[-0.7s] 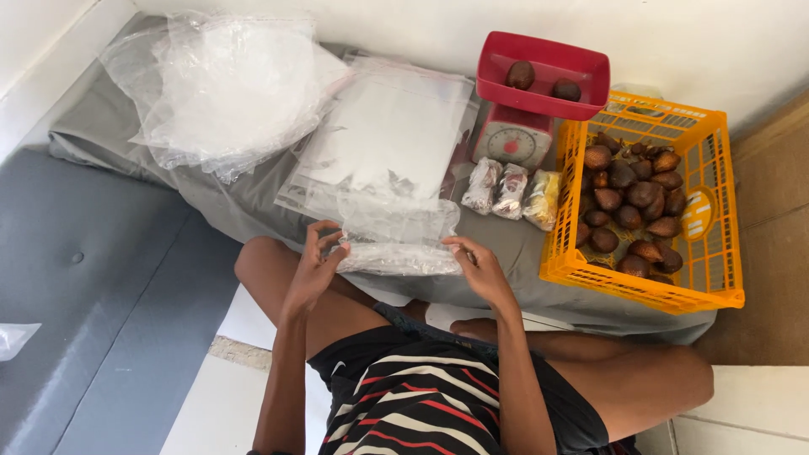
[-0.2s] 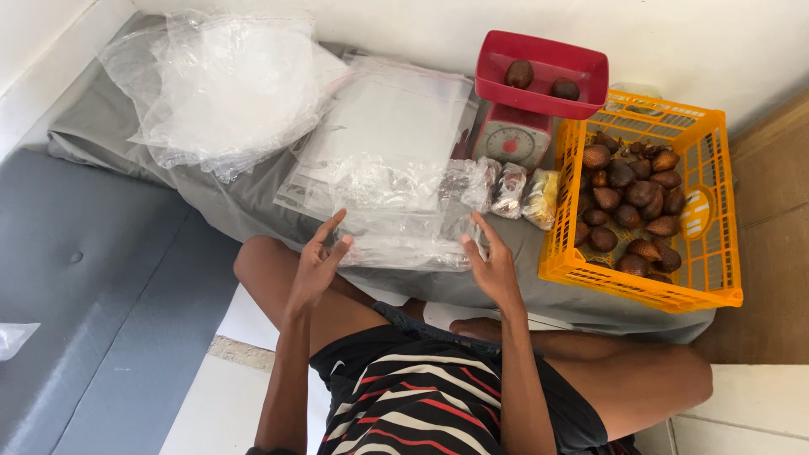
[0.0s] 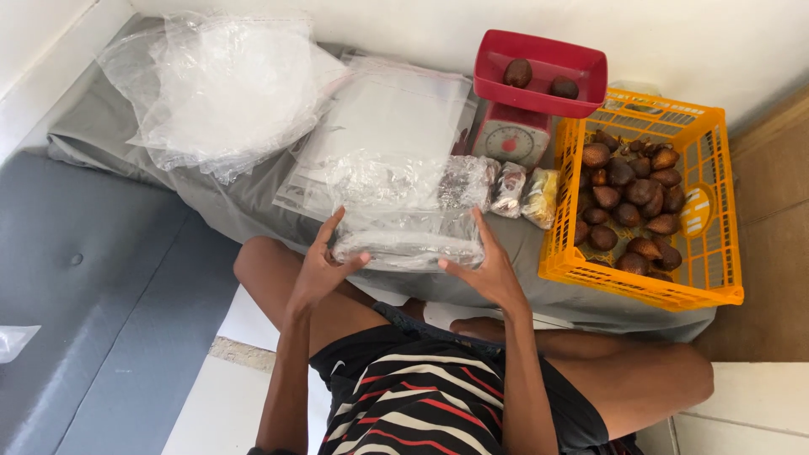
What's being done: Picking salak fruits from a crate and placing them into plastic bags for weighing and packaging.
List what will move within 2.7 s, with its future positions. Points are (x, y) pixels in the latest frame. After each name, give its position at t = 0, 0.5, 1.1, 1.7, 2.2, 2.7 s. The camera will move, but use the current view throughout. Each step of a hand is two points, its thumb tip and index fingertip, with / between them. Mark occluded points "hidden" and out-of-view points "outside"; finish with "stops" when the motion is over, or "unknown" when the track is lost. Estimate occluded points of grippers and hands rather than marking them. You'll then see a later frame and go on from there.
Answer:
clear plastic bag: (408, 227) (410, 223) (416, 216) (424, 202) (421, 206) (414, 249)
left hand: (368, 256)/(344, 206) (365, 240)/(352, 205) (363, 235)/(353, 216) (370, 233)/(357, 215) (364, 233)/(357, 219) (354, 234)/(359, 238)
right hand: (437, 268)/(473, 208) (462, 248)/(476, 208) (474, 234)/(491, 213) (479, 231)/(489, 218) (471, 227)/(481, 210) (470, 238)/(464, 236)

